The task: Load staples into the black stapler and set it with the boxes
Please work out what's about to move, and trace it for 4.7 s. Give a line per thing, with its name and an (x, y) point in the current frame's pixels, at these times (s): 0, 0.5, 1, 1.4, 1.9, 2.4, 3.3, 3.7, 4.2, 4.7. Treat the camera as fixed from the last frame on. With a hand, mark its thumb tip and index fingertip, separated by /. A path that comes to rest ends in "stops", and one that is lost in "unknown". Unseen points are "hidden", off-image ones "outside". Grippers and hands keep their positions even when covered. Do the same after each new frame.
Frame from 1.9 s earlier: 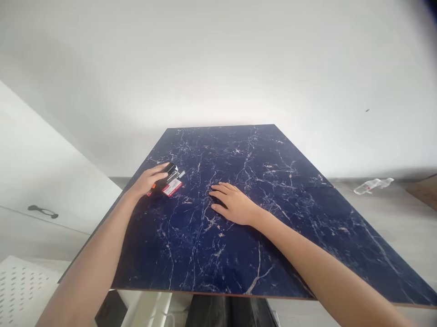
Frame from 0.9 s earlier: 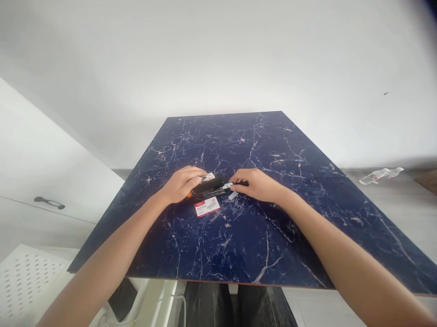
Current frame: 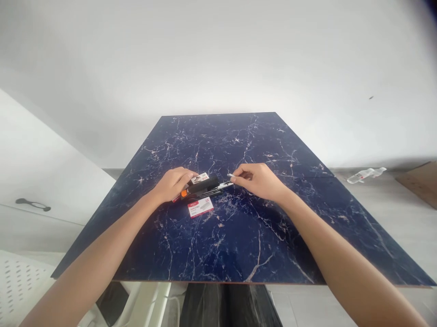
silver strip of staples: (231, 176) (245, 160) hidden hidden hidden hidden hidden hidden (230, 185) (225, 186)
left hand: (192, 172)/(199, 176) (192, 172)/(198, 176) (192, 172)/(198, 176) (190, 168)/(195, 169) (201, 189)/(205, 180) stops
right hand: (233, 177)/(234, 180) (237, 163)/(235, 168) (245, 161)/(236, 163) (231, 177)/(229, 173) (224, 186)/(216, 171) (225, 190)/(217, 176) (224, 191)/(217, 175) (224, 191)/(217, 175) (229, 189)/(223, 183) (228, 187)/(225, 188)

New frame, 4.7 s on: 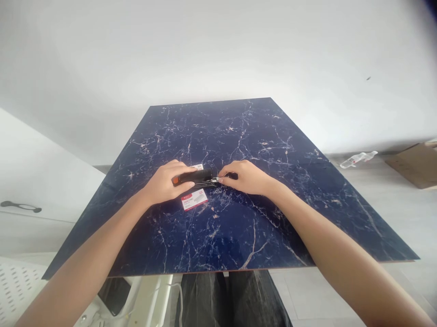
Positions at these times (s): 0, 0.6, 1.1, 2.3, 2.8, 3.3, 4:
black stapler with orange tip: (195, 178) (195, 178) (194, 178) (217, 174) (218, 173) (218, 173) (224, 168)
red and white staple box: (194, 200) (194, 200) (194, 200) (209, 195) (213, 194) (213, 194) (215, 188)
red and white staple box: hidden hidden (168, 180) (169, 182) (172, 184) (206, 189) (215, 180)
left hand: (193, 182)/(197, 171) (193, 182)/(197, 171) (181, 189)/(181, 181) (211, 204)/(215, 188) (177, 193)/(180, 184) (205, 204)/(210, 173) (215, 195)/(216, 174)
right hand: (221, 179)/(218, 180) (222, 180)/(219, 180) (226, 188)/(232, 189) (232, 172)/(230, 173) (233, 174)/(232, 173) (234, 174)/(230, 177) (236, 192)/(238, 189)

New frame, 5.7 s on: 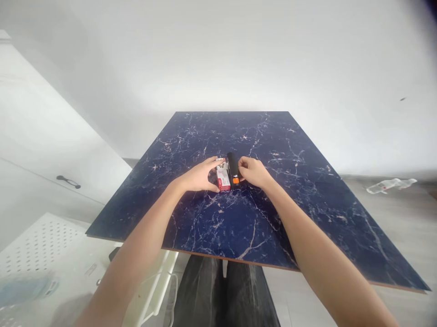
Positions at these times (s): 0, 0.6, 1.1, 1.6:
black stapler with orange tip: (233, 169) (232, 169) (235, 165) (305, 148)
red and white staple box: (225, 188) (224, 188) (228, 186) (289, 164)
red and white staple box: (224, 181) (224, 180) (227, 179) (289, 159)
small white box with staple remover picture: (221, 166) (221, 165) (224, 166) (292, 151)
left hand: (218, 191)/(226, 159) (218, 184)/(225, 163) (225, 190)/(226, 172) (290, 172)/(298, 139)
right hand: (240, 171)/(238, 171) (241, 169)/(236, 168) (231, 166)/(236, 163) (302, 153)/(309, 147)

